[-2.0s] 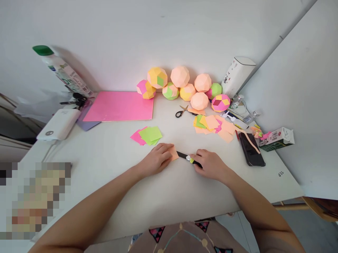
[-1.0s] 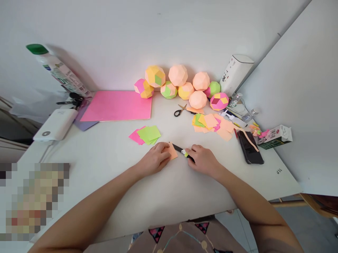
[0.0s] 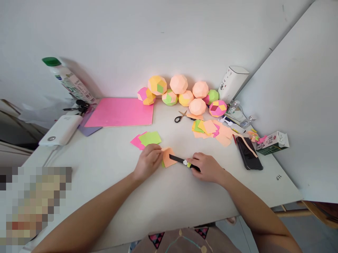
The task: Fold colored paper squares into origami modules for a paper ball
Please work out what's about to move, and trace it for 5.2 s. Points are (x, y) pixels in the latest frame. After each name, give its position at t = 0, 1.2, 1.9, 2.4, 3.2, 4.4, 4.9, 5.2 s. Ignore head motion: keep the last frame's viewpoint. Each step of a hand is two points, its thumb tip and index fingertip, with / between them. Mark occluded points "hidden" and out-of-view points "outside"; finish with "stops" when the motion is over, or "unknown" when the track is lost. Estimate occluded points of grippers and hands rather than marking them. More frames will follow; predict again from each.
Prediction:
black and yellow utility knife: (187, 164) (194, 168) (194, 168) (194, 168) (193, 167) (191, 167) (190, 164) (188, 161)
peach paper square: (165, 153) (155, 141) stops
left hand: (160, 153)/(163, 153) (170, 166)/(173, 162) (169, 165)/(172, 162) (169, 163)/(170, 164) (168, 161)/(168, 165) (169, 163)/(171, 164) (169, 163)/(170, 165) (169, 163)/(169, 166)
right hand: (194, 168)/(186, 161) (203, 170)/(192, 167) (203, 169)/(191, 167) (203, 169)/(191, 166) (201, 169)/(190, 166) (199, 169)/(190, 164) (196, 167)/(189, 161) (195, 166)/(188, 159)

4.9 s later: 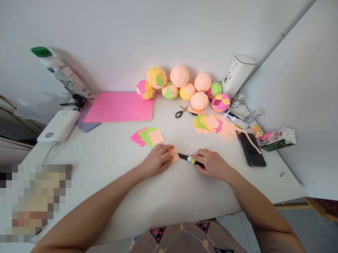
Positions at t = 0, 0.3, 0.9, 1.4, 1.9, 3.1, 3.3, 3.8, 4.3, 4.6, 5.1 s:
black and yellow utility knife: (192, 160) (190, 158) (186, 154) (183, 151) (189, 159) (197, 165) stops
peach paper square: (174, 155) (173, 154) (173, 154) (174, 153) (172, 154) (153, 137) stops
left hand: (170, 160)/(171, 162) (170, 159)/(170, 162) (170, 159)/(170, 162) (171, 160)/(172, 161) (173, 163)/(173, 156) (172, 164)/(177, 154) (172, 164)/(176, 155) (170, 159)/(172, 160) stops
right hand: (198, 164)/(191, 158) (197, 162)/(190, 155) (192, 159)/(187, 151) (188, 157)/(184, 149) (196, 162)/(187, 156) (207, 166)/(194, 164) stops

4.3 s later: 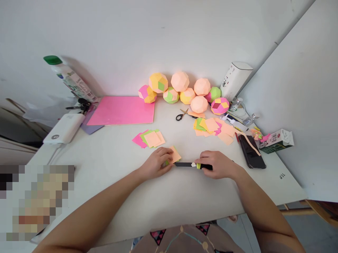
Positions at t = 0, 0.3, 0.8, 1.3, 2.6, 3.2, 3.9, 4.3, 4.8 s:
peach paper square: (175, 155) (175, 155) (175, 155) (170, 151) (154, 138) stops
peach paper square: hidden hidden hidden (173, 159) (174, 156) (175, 156) (174, 155) (174, 154) (143, 128)
left hand: (172, 164)/(172, 163) (171, 163)/(171, 163) (170, 161)/(171, 163) (164, 154)/(166, 156) (170, 161)/(174, 161) (171, 166)/(175, 160) (170, 162)/(172, 162) (168, 158)/(171, 161) (139, 135)/(142, 134)

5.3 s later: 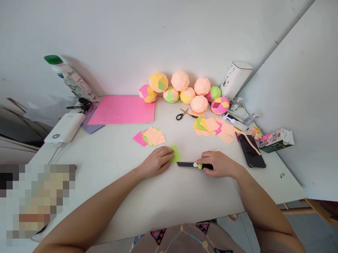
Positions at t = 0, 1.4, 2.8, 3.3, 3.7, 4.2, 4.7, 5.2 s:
black and yellow utility knife: (197, 165) (196, 165) (194, 165) (195, 164) (192, 167) (193, 164) (191, 161) (190, 157)
right hand: (206, 167)/(195, 164) (205, 166)/(193, 163) (203, 167)/(192, 164) (203, 167)/(193, 164) (199, 172)/(191, 165) (200, 168)/(193, 162) (197, 166)/(191, 158) (194, 162)/(189, 154)

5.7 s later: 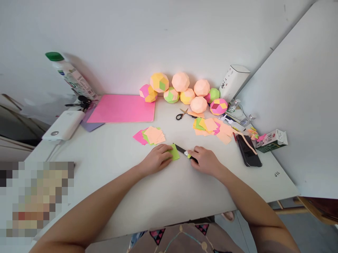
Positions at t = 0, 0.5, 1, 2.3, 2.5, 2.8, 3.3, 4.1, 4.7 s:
black and yellow utility knife: (187, 155) (190, 158) (193, 161) (194, 162) stops
green paper square: (175, 153) (172, 149) (156, 133) (153, 135) stops
left hand: (171, 159)/(172, 160) (168, 154)/(171, 154) (154, 142)/(159, 137) (169, 156)/(173, 158) (169, 155)/(173, 156) (168, 155)/(171, 156) (171, 158)/(171, 161) (172, 163)/(171, 162) (172, 161)/(172, 162)
right hand: (193, 160)/(188, 153) (198, 162)/(189, 157) (202, 164)/(192, 160) (203, 165)/(193, 161) stops

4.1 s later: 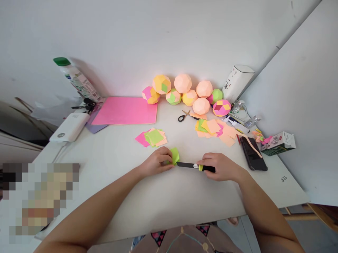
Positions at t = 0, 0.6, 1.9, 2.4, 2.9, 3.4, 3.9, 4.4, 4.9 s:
black and yellow utility knife: (198, 167) (197, 167) (198, 168) (197, 167) (197, 161) (202, 156) (203, 157) (203, 159) (202, 160)
green paper square: (174, 155) (175, 154) (156, 135) (156, 135) (156, 135) hidden hidden hidden hidden
green paper square: (174, 160) (174, 160) (174, 160) (175, 156) (149, 135) (154, 135) stops
left hand: (174, 165)/(173, 165) (173, 164)/(174, 164) (166, 156)/(171, 151) (173, 166)/(179, 156) (148, 140)/(151, 132) (168, 158)/(175, 156) (169, 156)/(172, 159) stops
right hand: (207, 169)/(196, 166) (207, 169)/(195, 166) (207, 170)/(195, 166) (205, 170)/(194, 166) (206, 165)/(196, 160) (205, 151)/(196, 146) (200, 143)/(197, 148) (197, 145)/(197, 151) (197, 151)/(195, 147)

